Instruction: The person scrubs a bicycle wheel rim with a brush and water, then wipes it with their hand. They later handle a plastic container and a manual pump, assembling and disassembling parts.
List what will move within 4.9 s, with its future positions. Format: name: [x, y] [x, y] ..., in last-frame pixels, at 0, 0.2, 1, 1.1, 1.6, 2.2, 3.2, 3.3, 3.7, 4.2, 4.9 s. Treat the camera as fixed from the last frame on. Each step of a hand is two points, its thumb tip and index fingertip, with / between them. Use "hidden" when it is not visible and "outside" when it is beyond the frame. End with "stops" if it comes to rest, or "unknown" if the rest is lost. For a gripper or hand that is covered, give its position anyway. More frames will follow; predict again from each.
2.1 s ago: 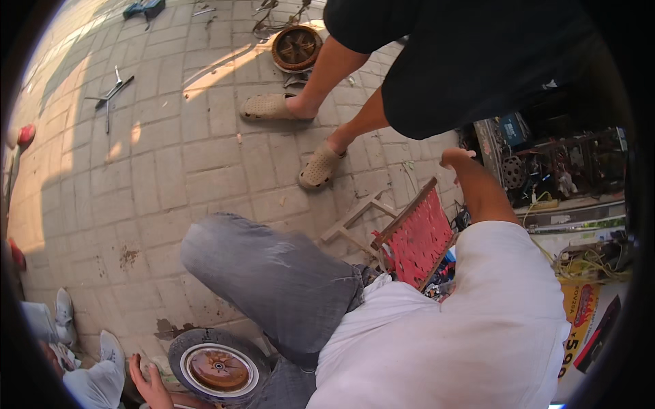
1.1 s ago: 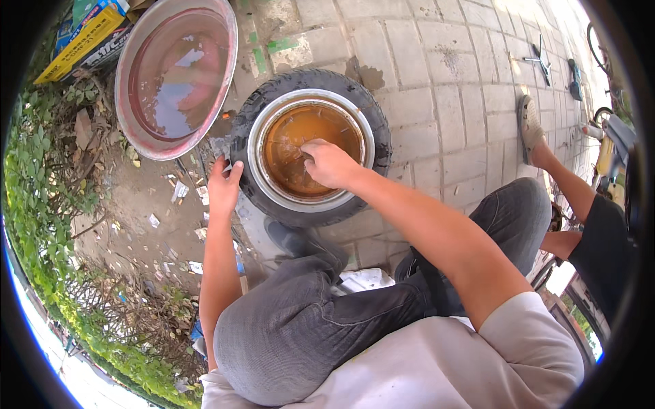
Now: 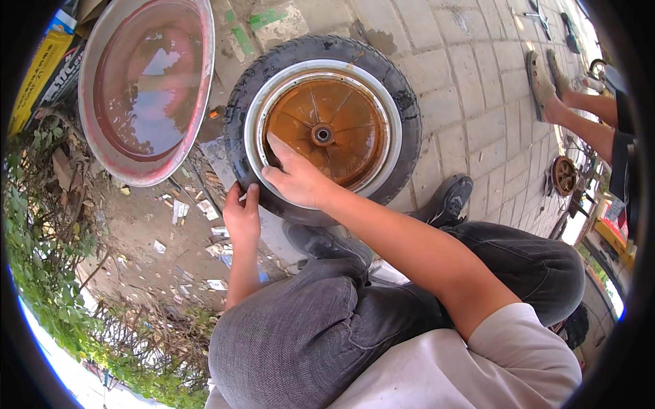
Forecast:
left hand: [254, 184]/[247, 181] [253, 190]/[243, 186] [147, 87]/[153, 108] [197, 110]/[201, 138] [236, 161]/[218, 147] [217, 153]/[224, 152] [227, 167]/[209, 167] [226, 170]/[210, 171] [231, 175]/[218, 172] [210, 182]/[197, 176] [215, 131]/[221, 153]
right hand: [266, 168]/[267, 136] [298, 196]/[290, 177] [297, 155]/[292, 154] [289, 146]/[279, 150] [284, 181]/[279, 171] [258, 190]/[248, 162] [253, 190]/[242, 160] [244, 185]/[242, 150] [260, 209]/[262, 170] [291, 213]/[282, 179] [274, 159]/[266, 163]

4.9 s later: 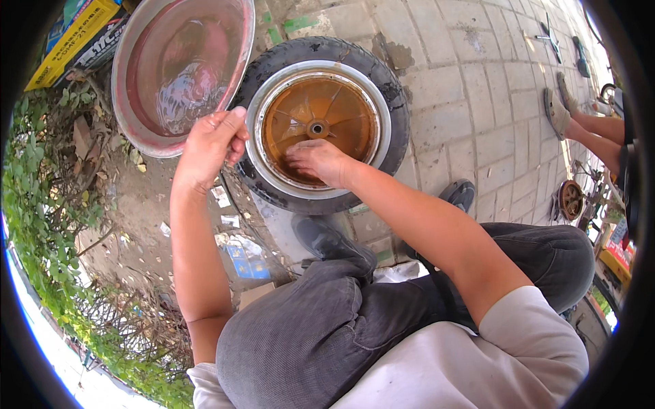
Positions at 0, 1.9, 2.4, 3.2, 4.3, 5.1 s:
left hand: [242, 112]/[244, 134] [250, 164]/[237, 158] [167, 94]/[173, 94] [270, 160]/[274, 150] [245, 111]/[248, 131] [235, 165]/[237, 158]
right hand: [291, 153]/[283, 156] [278, 149]/[274, 147] [312, 168]/[310, 163] [287, 155]/[286, 162] [301, 149]/[299, 154] [356, 185]/[331, 176]

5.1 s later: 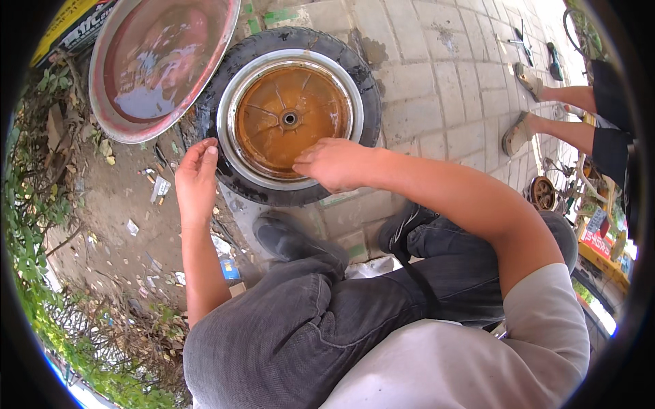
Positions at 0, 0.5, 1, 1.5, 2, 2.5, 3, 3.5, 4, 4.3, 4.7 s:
left hand: [211, 147]/[213, 141] [212, 152]/[197, 144] [223, 155]/[207, 142] [224, 154]/[207, 142] [224, 153]/[206, 142] [222, 149]/[202, 141] [226, 158]/[208, 150] [227, 162]/[207, 151] [221, 169]/[205, 162] [218, 186]/[211, 181] [202, 186]/[201, 179]
right hand: [332, 174]/[306, 165] [329, 162]/[322, 160] [289, 163]/[272, 160] [311, 167]/[305, 167] [320, 165]/[313, 162] [314, 168]/[310, 163] [316, 166]/[312, 163] [297, 171]/[298, 167] [244, 155]/[239, 154] [171, 174]/[181, 181] [215, 150]/[216, 147]

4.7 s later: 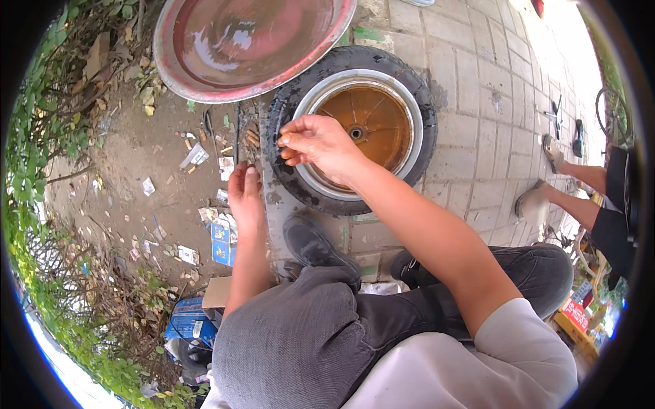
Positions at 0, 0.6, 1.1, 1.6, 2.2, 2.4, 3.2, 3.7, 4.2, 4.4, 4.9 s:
left hand: [249, 168]/[247, 162] [257, 33]/[258, 48] [354, 155]/[358, 141] [317, 139]/[320, 128] [274, 132]/[254, 122] [275, 134]/[255, 123] [261, 38]/[254, 51] [252, 62]/[253, 62] [293, 68]/[285, 85] [325, 131]/[324, 125] [236, 43]/[229, 46]
right hand: [283, 139]/[283, 136] [360, 141]/[354, 149] [365, 113]/[360, 124] [361, 117]/[357, 136] [301, 135]/[312, 109] [315, 149]/[313, 128] [327, 150]/[319, 152] [318, 131]/[314, 115] [322, 125]/[316, 109] [322, 133]/[309, 123] [301, 163]/[311, 129]

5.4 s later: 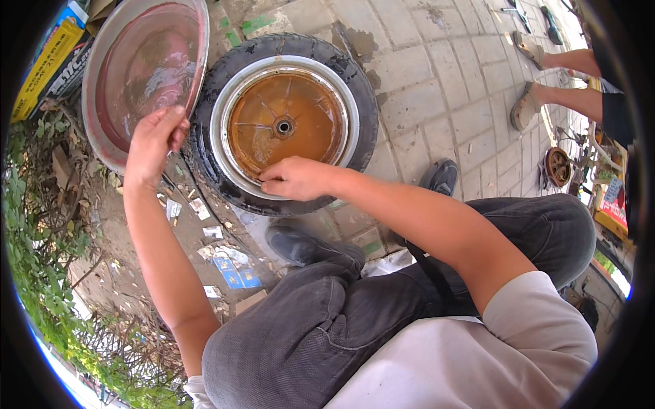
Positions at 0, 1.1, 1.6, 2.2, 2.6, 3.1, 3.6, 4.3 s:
small wheel with black tire and rusty hub: [283, 126] [283, 126] [283, 126] [283, 126] [295, 129] [265, 157] [107, 219] [180, 220]
left hand: [185, 110]/[191, 122] [230, 140]/[239, 142] [139, 101]/[147, 104] [202, 175]/[190, 171] [241, 190]/[244, 189] [206, 218]/[232, 206] [113, 262]/[120, 251] [176, 264]/[185, 250]
right hand: [262, 186]/[263, 175] [272, 169]/[282, 168] [274, 191]/[268, 180] [319, 72]/[320, 58] [352, 55]/[353, 52] outside [53, 148]/[69, 143] [124, 153]/[141, 125]

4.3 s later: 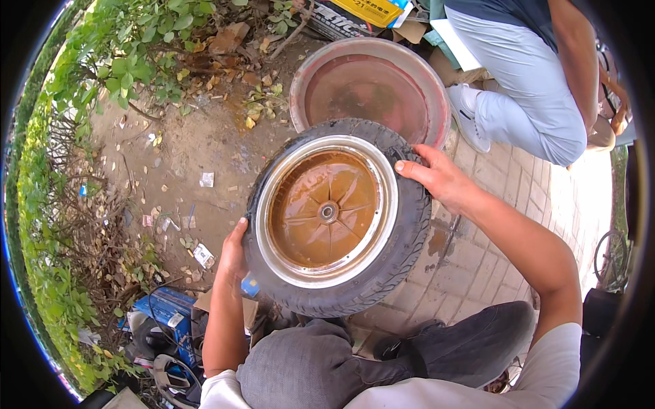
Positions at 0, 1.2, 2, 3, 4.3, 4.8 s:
small wheel with black tire and rusty hub: [331, 215] [330, 196] [356, 225] [229, 132] [237, 57] [237, 57]
left hand: [242, 218]/[257, 219] [214, 209]/[213, 200] [299, 275]/[274, 240] [179, 129]/[158, 132] [279, 151]/[272, 132] [574, 324]/[556, 288]
right hand: [397, 164]/[393, 155] [411, 210]/[409, 175] [405, 222]/[410, 198] [381, 230]/[376, 208] [464, 182]/[439, 176] [561, 303]/[555, 311]

